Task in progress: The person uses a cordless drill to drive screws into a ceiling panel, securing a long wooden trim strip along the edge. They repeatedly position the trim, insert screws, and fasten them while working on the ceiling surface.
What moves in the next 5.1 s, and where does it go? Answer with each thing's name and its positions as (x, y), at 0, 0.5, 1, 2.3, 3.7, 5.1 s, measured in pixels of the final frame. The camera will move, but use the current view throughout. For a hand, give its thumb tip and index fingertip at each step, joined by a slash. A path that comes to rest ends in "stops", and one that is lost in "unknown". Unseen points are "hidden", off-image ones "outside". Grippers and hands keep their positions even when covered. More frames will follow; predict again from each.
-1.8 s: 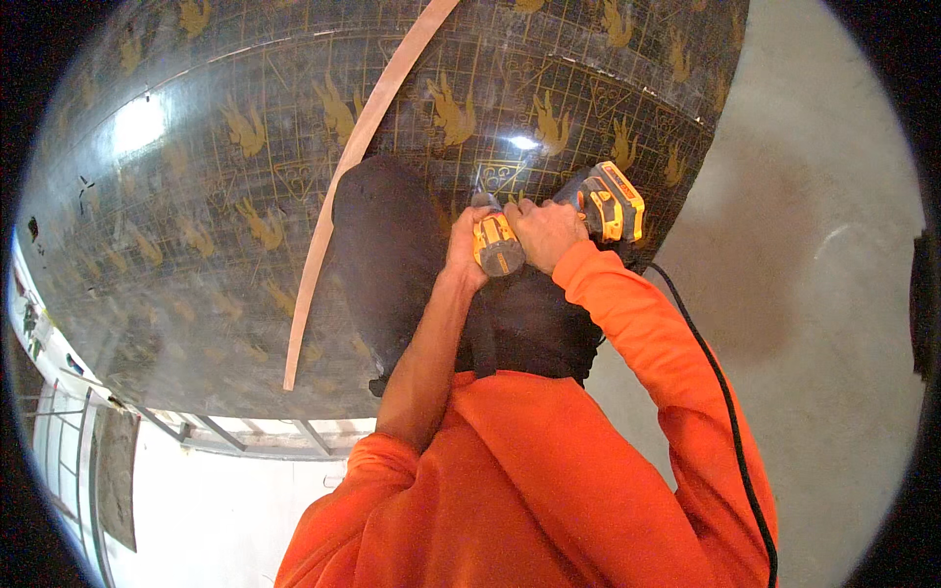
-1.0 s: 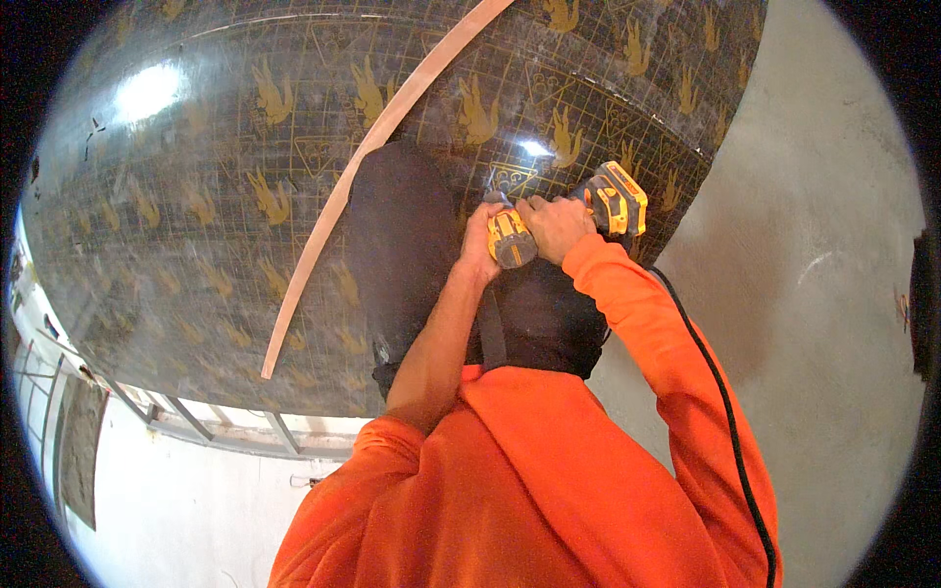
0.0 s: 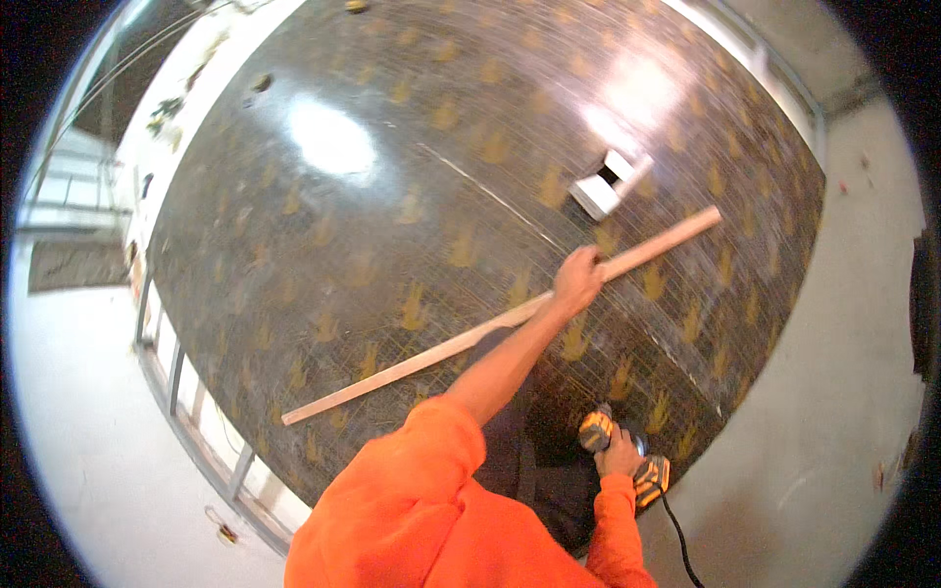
yellow and black cordless drill: (617, 450) (621, 452) (592, 468) (597, 471) (610, 471) (625, 446)
left hand: (600, 267)/(597, 256) (607, 209)/(601, 196) (557, 193)/(567, 175) (543, 151)/(551, 150) (476, 237)/(472, 206) (419, 399)/(425, 391)
right hand: (599, 452)/(616, 424) (597, 442)/(611, 427) (576, 455)/(585, 446) (576, 462)/(590, 447) (592, 474)/(606, 452) (611, 444)/(615, 425)

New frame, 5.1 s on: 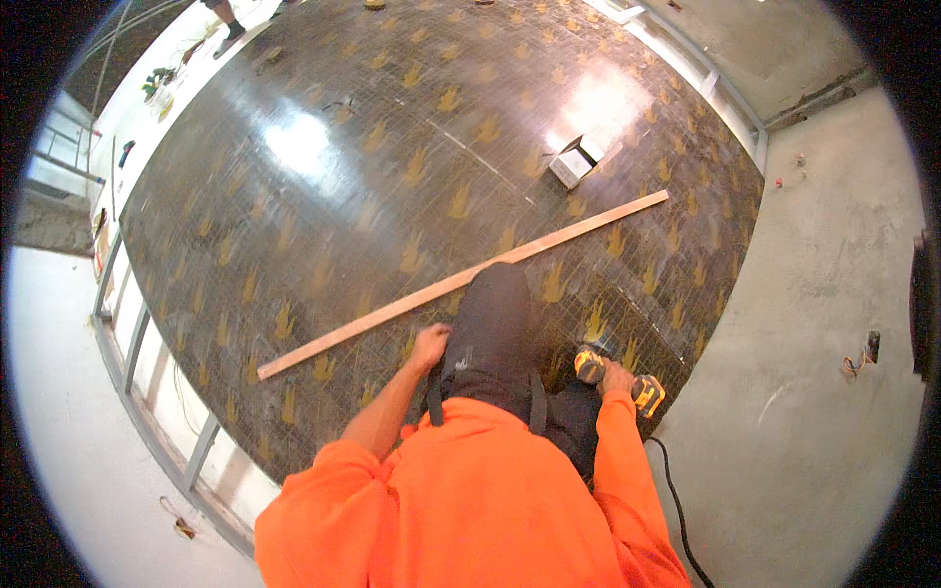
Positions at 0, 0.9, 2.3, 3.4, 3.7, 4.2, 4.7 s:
yellow and black cordless drill: (615, 376) (638, 453) (624, 463) (645, 429) (642, 427) (652, 418) (649, 420)
small metal screw: hidden hidden (645, 412) hidden hidden (668, 381) hidden
left hand: (446, 333)/(448, 328) (603, 372)/(598, 372) (637, 408)/(635, 419) (628, 396)/(631, 404) (633, 387)/(631, 395) (676, 412)/(674, 402) (671, 413)/(669, 407)
right hand: (602, 375)/(603, 359) (630, 454)/(638, 449) (612, 460)/(623, 462) (637, 425)/(641, 426) (634, 424)/(640, 427) (623, 427)/(626, 432) (623, 426)/(625, 431)

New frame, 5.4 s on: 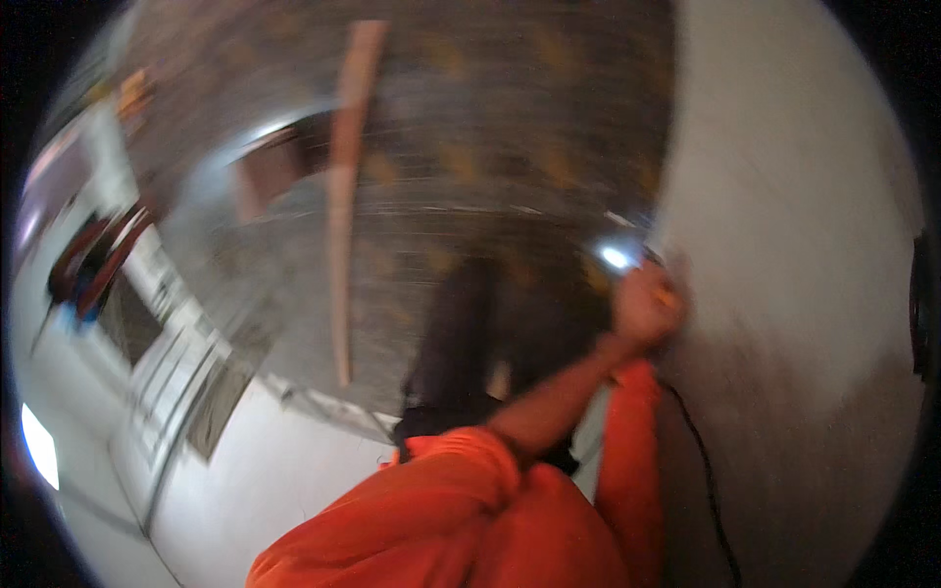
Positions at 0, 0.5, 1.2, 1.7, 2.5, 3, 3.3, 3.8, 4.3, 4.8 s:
yellow and black cordless drill: (659, 291) (640, 277) (642, 274) (641, 274) (647, 274) (648, 273) (637, 269) (651, 292) (647, 283) (638, 290)
left hand: (666, 298)/(664, 293) (658, 283)/(652, 274) (656, 275)/(649, 270) (658, 273)/(649, 268) (661, 272)/(652, 267) (661, 270)/(653, 264) (654, 269)/(644, 263) (646, 263)/(640, 256) (576, 230)/(572, 219) (676, 263)/(677, 249)
right hand: (645, 300)/(659, 293) (614, 298)/(625, 291) (617, 292)/(629, 289) (615, 290)/(627, 290) (612, 289)/(623, 287) (620, 281)/(625, 280) (613, 290)/(626, 286) (618, 287)/(635, 278) (627, 285)/(640, 275) (629, 296)/(640, 287)

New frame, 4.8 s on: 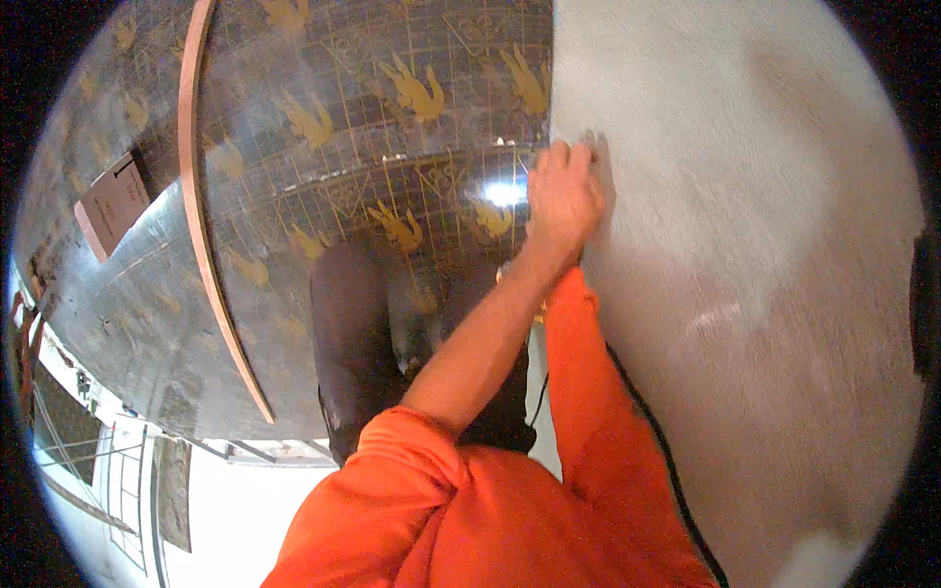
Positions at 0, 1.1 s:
yellow and black cordless drill: (547, 220) (513, 421)
left hand: (586, 175)/(583, 159) (455, 252)/(454, 251)
right hand: (537, 233)/(546, 220) (495, 430)/(516, 418)

